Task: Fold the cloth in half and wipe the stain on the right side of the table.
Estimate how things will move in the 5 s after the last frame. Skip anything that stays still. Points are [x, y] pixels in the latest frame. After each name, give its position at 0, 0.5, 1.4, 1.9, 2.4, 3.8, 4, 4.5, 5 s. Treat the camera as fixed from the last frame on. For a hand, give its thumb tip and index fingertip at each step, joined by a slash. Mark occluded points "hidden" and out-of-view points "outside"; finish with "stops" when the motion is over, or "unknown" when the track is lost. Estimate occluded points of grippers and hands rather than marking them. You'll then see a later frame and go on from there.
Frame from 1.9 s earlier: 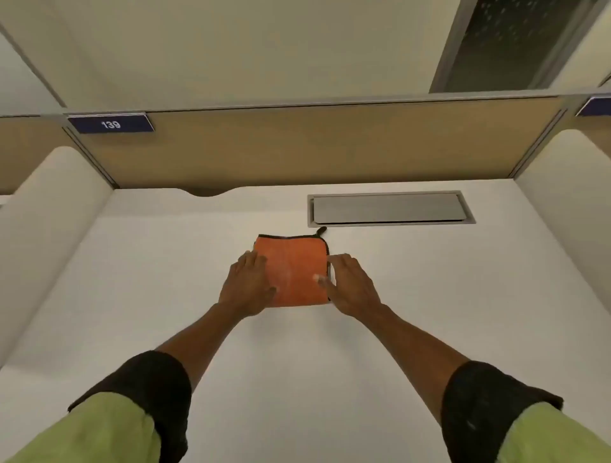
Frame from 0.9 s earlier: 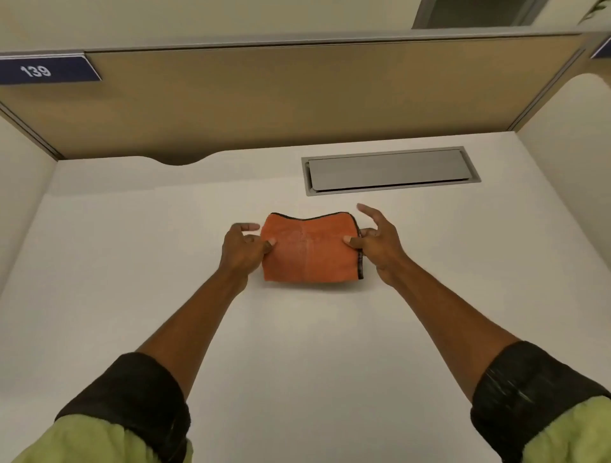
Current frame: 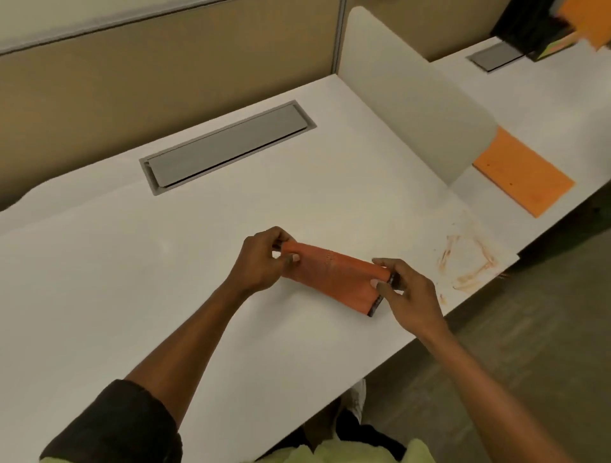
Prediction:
orange cloth with black trim: [334, 276] [403, 292] [414, 263] [421, 258] [406, 274] [431, 299] [444, 259] [441, 265] [443, 277]
left hand: [293, 258]/[291, 248] [385, 257]/[372, 233] [359, 292]/[338, 258] [351, 286]/[339, 259] [327, 291]/[330, 261] [374, 289]/[364, 262] stops
right hand: [372, 281]/[372, 264] [433, 312]/[438, 303] [403, 274]/[400, 240] [409, 265]/[407, 233] [398, 284]/[382, 256] [424, 313]/[416, 275] [435, 268]/[429, 236] [431, 274]/[426, 241] [436, 288]/[425, 252]

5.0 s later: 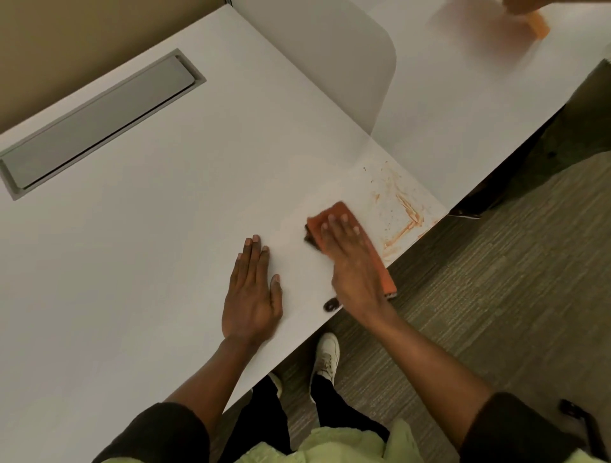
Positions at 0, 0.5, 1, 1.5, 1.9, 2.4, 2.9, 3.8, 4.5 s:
orange cloth with black trim: [350, 248] [346, 272] [346, 257] [345, 240] [371, 218] [380, 227] [379, 237] [365, 188] [383, 185]
left hand: [275, 273]/[262, 244] [274, 276]/[261, 245] [273, 275]/[260, 244] [273, 275]/[259, 245] [273, 276]/[260, 245] [274, 276]/[261, 245] [315, 254]/[297, 223] stops
right hand: [346, 261]/[327, 223] [341, 287]/[324, 246] [337, 267]/[329, 224] [336, 251]/[331, 208] [360, 228]/[361, 187] [373, 236]/[365, 199] [372, 247]/[363, 208] [346, 179]/[364, 150] [368, 173]/[392, 150]

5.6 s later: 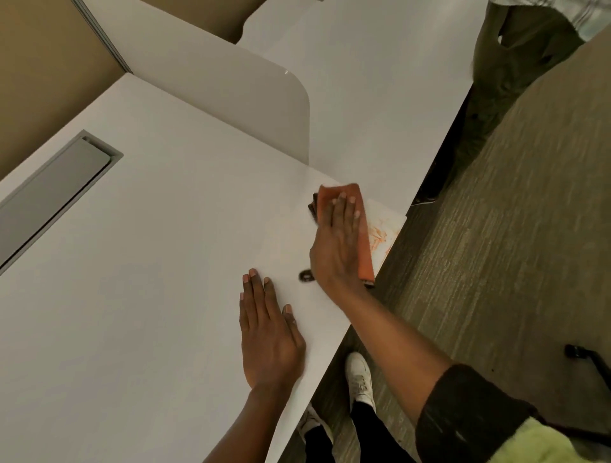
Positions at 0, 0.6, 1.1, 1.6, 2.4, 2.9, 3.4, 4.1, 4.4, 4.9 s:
orange cloth with black trim: [345, 232] [330, 250] [341, 268] [347, 279] [360, 262] [358, 270] [384, 241] [364, 259] [397, 230] [396, 224]
right hand: [326, 232]/[337, 195] [311, 243]/[325, 211] [327, 278]/[329, 236] [349, 302]/[323, 258] [358, 284]/[336, 244] [356, 289]/[333, 250] [362, 243]/[373, 205] [349, 269]/[342, 227] [384, 233]/[385, 196] [386, 233]/[377, 194]

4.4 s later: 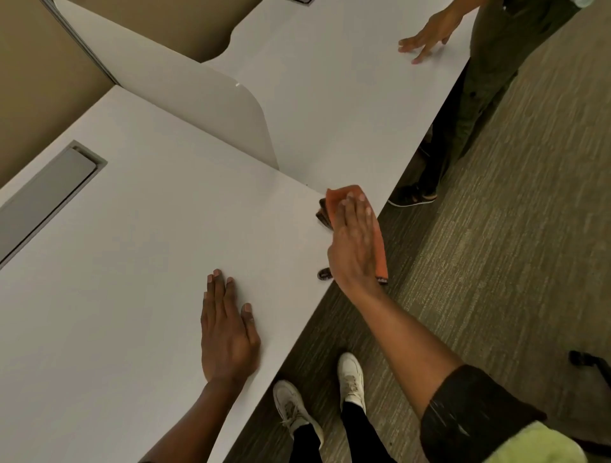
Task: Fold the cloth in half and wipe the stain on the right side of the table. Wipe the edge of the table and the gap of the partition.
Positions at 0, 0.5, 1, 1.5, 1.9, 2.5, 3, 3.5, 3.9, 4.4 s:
orange cloth with black trim: [355, 232] [354, 226] [348, 224] [336, 229] [298, 309] [264, 288] [299, 220] [329, 267] [331, 251] [345, 246]
left hand: [244, 304]/[226, 279] [244, 304]/[226, 278] [240, 303]/[226, 276] [233, 306]/[223, 281] [218, 310]/[214, 290] [220, 309]/[205, 290] [219, 306]/[207, 291] [218, 306]/[206, 290] [229, 303]/[205, 289] [234, 303]/[205, 288]
right hand: [342, 235]/[344, 199] [344, 235]/[336, 197] [342, 240]/[321, 204] [342, 247]/[314, 221] [317, 330]/[266, 310] [269, 301]/[224, 287] [297, 228]/[270, 199] [339, 294]/[300, 266] [318, 269]/[308, 228] [344, 258]/[327, 223]

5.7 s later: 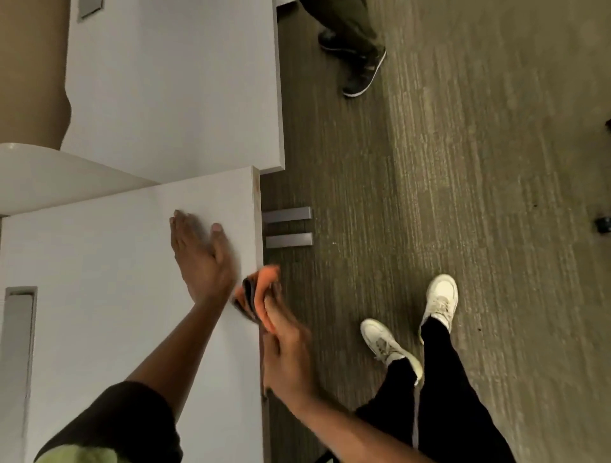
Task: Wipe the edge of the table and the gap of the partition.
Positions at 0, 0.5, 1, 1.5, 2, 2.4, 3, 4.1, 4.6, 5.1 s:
orange cloth with black trim: [260, 301] [257, 235] [254, 202] [254, 189] [255, 182] [256, 220] [268, 209] [287, 176] [259, 152] [240, 163]
left hand: [211, 227]/[179, 214] [213, 225]/[179, 213] [212, 226]/[180, 214] [213, 227]/[182, 214] [214, 226]/[185, 213] [214, 225]/[186, 214] [216, 226]/[185, 212] [202, 181]/[189, 203] [205, 188]/[186, 199] [207, 191]/[191, 203]
right hand: [265, 327]/[268, 286] [266, 261]/[270, 218] [261, 226]/[264, 183] [266, 212]/[268, 168] [267, 202]/[265, 157] [267, 242]/[265, 199] [269, 217]/[260, 182] [308, 173]/[277, 159] [278, 152]/[242, 140] [263, 165]/[222, 152]

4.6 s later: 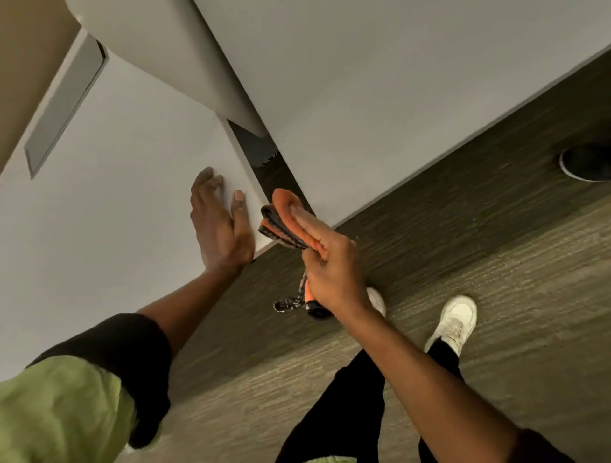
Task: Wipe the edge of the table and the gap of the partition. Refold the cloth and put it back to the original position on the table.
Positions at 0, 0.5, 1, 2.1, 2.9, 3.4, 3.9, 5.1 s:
orange cloth with black trim: [294, 235] [273, 221] [268, 214] [286, 241] [286, 246] [251, 160] [292, 256] [124, 411]
left hand: [237, 193]/[220, 178] [236, 195]/[223, 181] [237, 195]/[223, 181] [232, 198]/[222, 181] [233, 199]/[221, 182] [231, 198]/[219, 180] [231, 198]/[216, 180] [109, 397]/[137, 384]
right hand: [309, 252]/[300, 205] [287, 245]/[274, 192] [281, 232]/[265, 182] [303, 245]/[274, 201] [304, 251]/[276, 207] [253, 157]/[230, 129] [307, 258]/[282, 219] [157, 434]/[84, 408]

